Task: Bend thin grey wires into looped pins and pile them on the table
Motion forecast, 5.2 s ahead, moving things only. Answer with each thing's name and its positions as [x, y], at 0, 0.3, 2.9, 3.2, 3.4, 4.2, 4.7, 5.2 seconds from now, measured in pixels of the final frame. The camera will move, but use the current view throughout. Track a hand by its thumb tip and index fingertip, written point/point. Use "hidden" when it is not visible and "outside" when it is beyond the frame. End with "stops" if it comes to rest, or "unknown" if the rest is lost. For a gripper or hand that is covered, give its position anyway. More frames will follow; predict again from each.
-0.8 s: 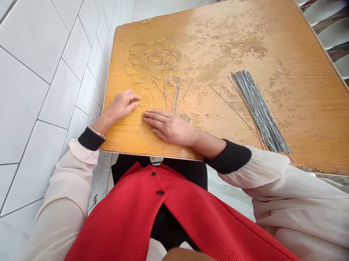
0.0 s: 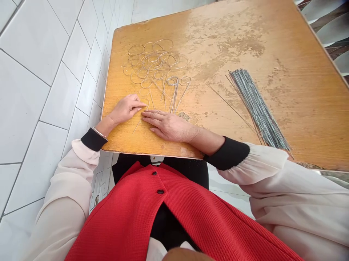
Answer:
thin grey hooked wire: [142, 114] [142, 114] [146, 130] stops
thin grey wire: [232, 109] [232, 109] [231, 111] [211, 125] [201, 133] [201, 151] [225, 172] [164, 121]
left hand: [141, 107]/[146, 108] [137, 106]/[144, 102] [141, 141]/[145, 138] [141, 142]/[145, 140] [142, 142]/[146, 140] [186, 150]/[194, 141] [207, 160]/[211, 154] [124, 114]/[131, 110]
right hand: [150, 128]/[140, 120] [150, 128]/[140, 120] [210, 88]/[212, 106] unknown

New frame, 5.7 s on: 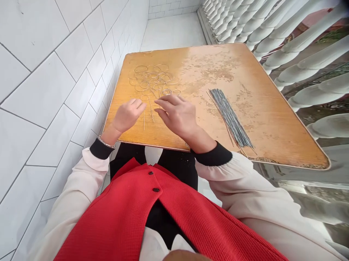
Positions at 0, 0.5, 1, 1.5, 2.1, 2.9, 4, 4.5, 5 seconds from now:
thin grey wire: [151, 105] [152, 104] [155, 97] [156, 94] [155, 96] [155, 103] [155, 120] stops
left hand: [141, 106]/[143, 108] [137, 100]/[140, 102] [141, 97]/[142, 99] [143, 95]/[143, 99] [149, 96]/[149, 97] [148, 105]/[148, 105] [151, 117]/[151, 117] stops
right hand: [158, 107]/[154, 104] [161, 106]/[160, 109] [166, 100]/[162, 106] [165, 98]/[162, 103] [159, 103]/[158, 107] [156, 111]/[155, 112] [153, 123]/[154, 119] stops

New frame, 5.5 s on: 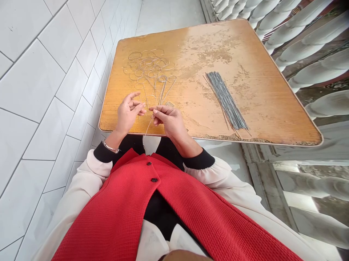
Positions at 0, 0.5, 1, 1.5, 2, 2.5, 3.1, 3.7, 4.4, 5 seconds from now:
thin grey wire: [151, 109] [151, 109] [152, 111] [154, 116] [153, 113] [154, 114] [155, 113] [158, 111] [153, 110] [155, 114]
left hand: [144, 102]/[144, 98] [144, 111]/[141, 111] [144, 112]/[143, 116] [148, 117]/[146, 117] [148, 114]/[144, 116] [151, 114]/[145, 118] [150, 114]/[146, 120] [144, 106]/[145, 95] [145, 99]/[144, 106] [149, 102]/[147, 108]
right hand: [149, 110]/[149, 111] [149, 111]/[150, 108] [151, 111]/[151, 107] [150, 105]/[150, 106] [150, 103]/[151, 107] [153, 99]/[154, 106] [154, 97]/[155, 105] [156, 97]/[157, 105] [152, 111]/[152, 111] [156, 108]/[160, 112]

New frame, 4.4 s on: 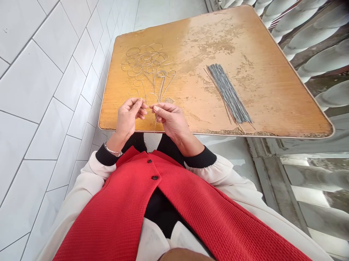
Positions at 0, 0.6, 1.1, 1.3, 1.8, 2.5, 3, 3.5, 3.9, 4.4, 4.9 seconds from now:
left hand: [143, 96]/[143, 103] [148, 99]/[145, 106] [148, 95]/[149, 104] [151, 96]/[149, 105] [147, 95]/[147, 103] [146, 104]/[149, 106] [147, 104]/[149, 107] [155, 113]/[152, 112] [155, 112]/[153, 114] [154, 109]/[151, 113] [155, 110]/[152, 111]
right hand: [151, 108]/[151, 108] [155, 105]/[159, 109] [152, 107]/[157, 112] [151, 108]/[157, 114] [152, 109]/[157, 113] [157, 105]/[157, 110] [155, 108]/[156, 110] [155, 109]/[156, 111] [154, 110]/[157, 113] [154, 109]/[157, 113] [155, 108]/[157, 108]

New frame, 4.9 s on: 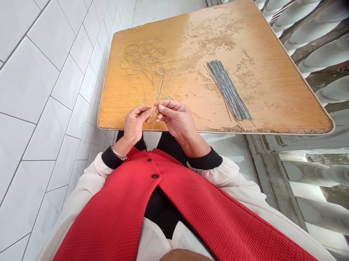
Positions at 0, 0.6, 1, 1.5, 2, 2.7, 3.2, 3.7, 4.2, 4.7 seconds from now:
thin grey wire: [155, 109] [155, 112] [156, 111] [151, 110] [150, 112] [153, 105] [146, 97] [147, 110] stops
left hand: [154, 108]/[151, 109] [154, 114]/[147, 92] [155, 113]/[150, 97] [151, 106]/[147, 110] [152, 104]/[147, 112] [146, 116]/[148, 116] [145, 118]/[147, 118] [146, 115]/[142, 96] [147, 117]/[150, 100] [148, 115]/[147, 101]
right hand: [154, 106]/[156, 106] [153, 108]/[157, 108] [152, 108]/[157, 109] [151, 109]/[154, 110] [147, 112]/[151, 115] [151, 101]/[152, 105] [147, 89]/[149, 95] [141, 98]/[145, 102] [141, 101]/[144, 106] [138, 103]/[145, 107]

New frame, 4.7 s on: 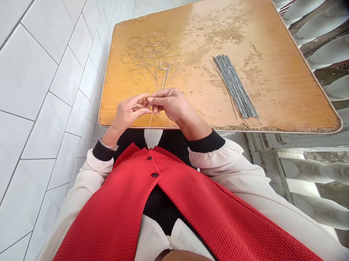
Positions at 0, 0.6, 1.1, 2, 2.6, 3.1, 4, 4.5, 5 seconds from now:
left hand: [151, 112]/[150, 97] [152, 106]/[150, 104] [144, 100]/[144, 103] [144, 102]/[142, 103] [148, 101]/[148, 107] [139, 97]/[144, 109] [132, 94]/[139, 106] [145, 104]/[143, 106] [148, 103]/[146, 107]
right hand: [141, 99]/[148, 104] [144, 97]/[149, 101] [148, 92]/[149, 98] [147, 106]/[151, 108] [148, 104]/[152, 107] [148, 106]/[153, 108] [145, 109]/[151, 110] [147, 103]/[149, 104] [146, 104]/[150, 106]

